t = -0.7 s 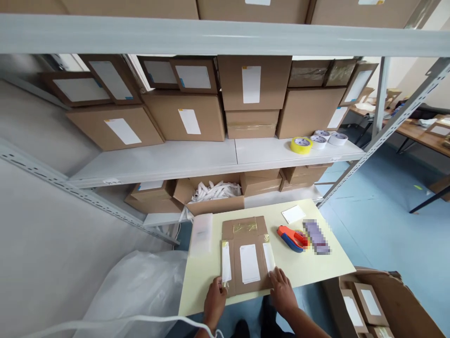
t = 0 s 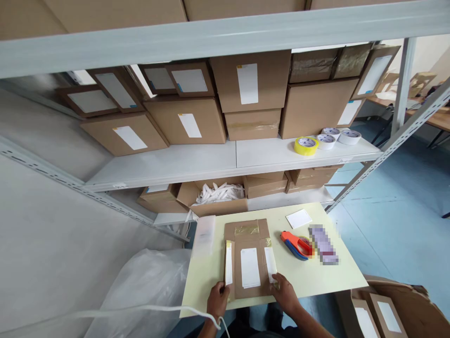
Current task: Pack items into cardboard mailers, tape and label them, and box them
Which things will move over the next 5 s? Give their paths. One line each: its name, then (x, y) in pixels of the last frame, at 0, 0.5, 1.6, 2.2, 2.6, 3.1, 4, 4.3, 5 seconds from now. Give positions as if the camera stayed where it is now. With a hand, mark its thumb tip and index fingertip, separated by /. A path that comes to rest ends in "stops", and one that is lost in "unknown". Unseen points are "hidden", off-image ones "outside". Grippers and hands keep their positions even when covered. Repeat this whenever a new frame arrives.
small brown cardboard mailer with white labels: (249, 260) (253, 266) (244, 257) (246, 247) (247, 252) (247, 257) (250, 258) (250, 267) (243, 270)
orange and blue tape dispenser: (297, 246) (297, 246) (297, 246) (297, 246) (297, 246) (297, 246) (288, 234) (264, 251) (263, 255)
left hand: (229, 284)/(228, 290) (252, 291)/(255, 286) (211, 264)/(219, 250) (220, 251)/(226, 242) (226, 258)/(228, 250) (224, 241)/(225, 231) (230, 250)/(225, 238) (235, 249)/(232, 235) (239, 253)/(245, 258)
right hand: (273, 287)/(269, 276) (248, 269)/(254, 242) (264, 251)/(264, 230) (275, 258)/(263, 239) (266, 249)/(265, 240) (268, 249)/(266, 233) (292, 239)/(291, 241) (265, 246)/(271, 250) (263, 254)/(267, 257)

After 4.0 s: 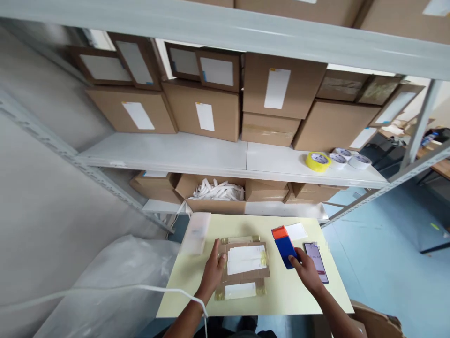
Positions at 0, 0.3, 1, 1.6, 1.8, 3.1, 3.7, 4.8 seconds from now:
small brown cardboard mailer with white labels: (243, 266) (241, 275) (236, 279) (234, 281) (234, 279) (238, 275) hidden (248, 283)
orange and blue tape dispenser: (285, 247) (259, 262) (256, 267) (241, 266) (237, 263) (231, 259) (244, 263) (270, 282)
left hand: (223, 253)/(219, 239) (229, 254)/(227, 238) (235, 259)/(239, 265) (214, 255)/(220, 262) (210, 255)/(215, 264) (223, 265)/(218, 243) unknown
right hand: (290, 254)/(288, 255) (265, 258)/(269, 263) (260, 265)/(263, 268) (246, 265)/(247, 265) (241, 260)/(243, 262) (227, 259)/(240, 256) (240, 256)/(251, 263) (272, 279)/(276, 284)

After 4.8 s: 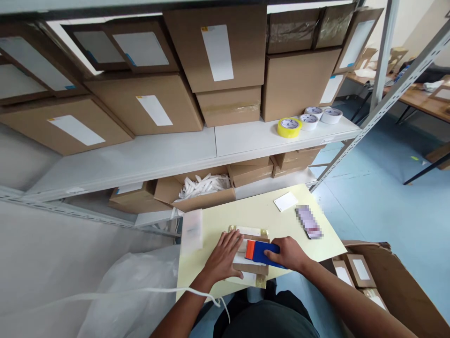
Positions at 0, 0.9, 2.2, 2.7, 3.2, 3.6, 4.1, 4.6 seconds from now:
small brown cardboard mailer with white labels: (247, 259) (244, 250) (236, 256) (243, 241) (241, 244) (241, 248) (236, 253) (241, 255)
orange and blue tape dispenser: (265, 253) (289, 247) (277, 243) (285, 235) stops
pinkish-white wrapped packet: (192, 230) (192, 230) (192, 230) (192, 230) (192, 230) (192, 230) (192, 228) (183, 234)
left hand: (245, 278)/(246, 235) (241, 267)/(238, 235) (257, 264)/(261, 246) (240, 249)/(242, 229) (219, 276)/(211, 256) (203, 255)/(204, 242) (201, 231)/(190, 229) (185, 236)/(184, 233)
right hand: (265, 250)/(271, 253) (293, 246)/(296, 245) (275, 244)/(279, 244) (275, 246)/(273, 233) (233, 272)/(226, 270) (237, 275)/(233, 263) (246, 270)/(237, 262) (261, 247)/(261, 228)

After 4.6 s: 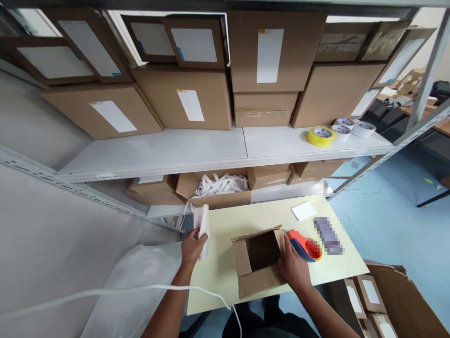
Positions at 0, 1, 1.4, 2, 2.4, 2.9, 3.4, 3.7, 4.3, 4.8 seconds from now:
small brown cardboard mailer with white labels: (262, 261) (260, 258) (262, 257) (265, 262) (261, 260) (258, 254) (258, 252) (261, 251) (263, 257) (263, 257)
orange and blue tape dispenser: (304, 246) (304, 246) (304, 246) (304, 246) (304, 246) (304, 246) (303, 244) (296, 232) (271, 251) (261, 252)
pinkish-white wrapped packet: (202, 231) (266, 249) (270, 248) (268, 253) (268, 253) hidden hidden hidden hidden hidden
left hand: (204, 234)/(202, 230) (257, 249)/(258, 246) (260, 256)/(262, 244) (242, 260)/(256, 252) (237, 244)/(231, 232) (235, 248)/(236, 245) (237, 251)/(230, 238) (240, 251)/(234, 239) (245, 245)/(253, 249) (223, 254)/(227, 257)
right hand: (283, 256)/(283, 235) (286, 247)/(282, 247) (289, 247)/(284, 243) (290, 251)/(286, 237) (293, 259)/(283, 253) (284, 250)/(285, 244) (302, 254)/(301, 249) (302, 236)/(300, 240) (276, 249)/(277, 251) (265, 251)/(269, 251)

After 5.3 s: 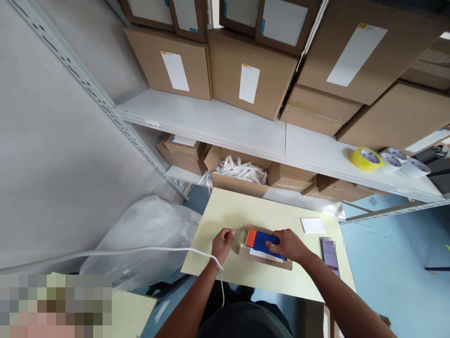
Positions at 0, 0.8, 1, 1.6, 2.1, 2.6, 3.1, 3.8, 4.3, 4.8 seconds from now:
small brown cardboard mailer with white labels: (266, 251) (266, 248) (267, 248) (270, 246) (254, 236) (251, 236) (251, 237) (257, 236) (246, 243) (242, 246)
orange and blue tape dispenser: (265, 244) (262, 240) (263, 241) (307, 255) (290, 249) (302, 256) (282, 250) (293, 256) (296, 254) (294, 267)
left hand: (235, 230)/(235, 235) (246, 244)/(238, 226) (253, 253)/(244, 218) (253, 250)/(255, 221) (263, 262)/(272, 227) (258, 255)/(275, 242) (260, 258)/(272, 242) (263, 248)/(274, 233) (238, 214)/(235, 211) (238, 218)/(233, 223)
right hand: (268, 243)/(272, 246) (262, 240)/(269, 240) (262, 241)/(268, 239) (301, 257)/(308, 258) (287, 251)/(291, 252) (303, 260)/(306, 259) (278, 249)/(281, 248) (293, 269)/(288, 257) (296, 269)/(292, 263) (295, 284)/(294, 282)

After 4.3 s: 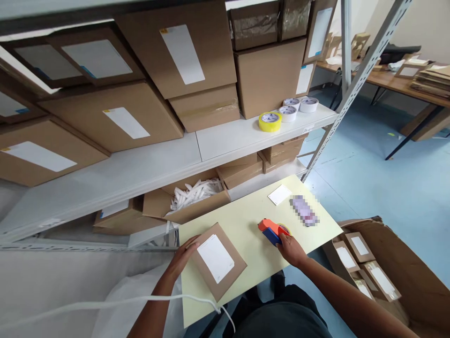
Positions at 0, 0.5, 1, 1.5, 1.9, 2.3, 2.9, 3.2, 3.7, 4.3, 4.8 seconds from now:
small brown cardboard mailer with white labels: (217, 260) (221, 263) (220, 258) (220, 258) (218, 263) (216, 265) (214, 269) (214, 272) (211, 268) (220, 263) (221, 262)
orange and blue tape dispenser: (273, 232) (268, 247) (263, 252) (262, 259) (257, 255) (255, 257) (253, 261) (255, 264) (271, 277) (268, 260) (271, 275)
left hand: (199, 240)/(202, 236) (208, 240)/(210, 247) (252, 234)/(254, 229) (235, 226)/(235, 230) (234, 226)/(233, 230) (232, 230)/(231, 232) (233, 239)/(234, 233) (220, 272)/(231, 249) (218, 261)/(223, 243) (242, 246)/(242, 242) (233, 228)/(230, 223)
right hand: (280, 243)/(276, 240) (277, 259)/(276, 258) (274, 267)/(273, 264) (267, 251)/(270, 264) (260, 241)/(262, 254) (257, 242)/(258, 250) (254, 247)/(255, 253) (256, 247)/(255, 255) (270, 258)/(268, 265) (270, 245)/(267, 252) (274, 260)/(269, 266)

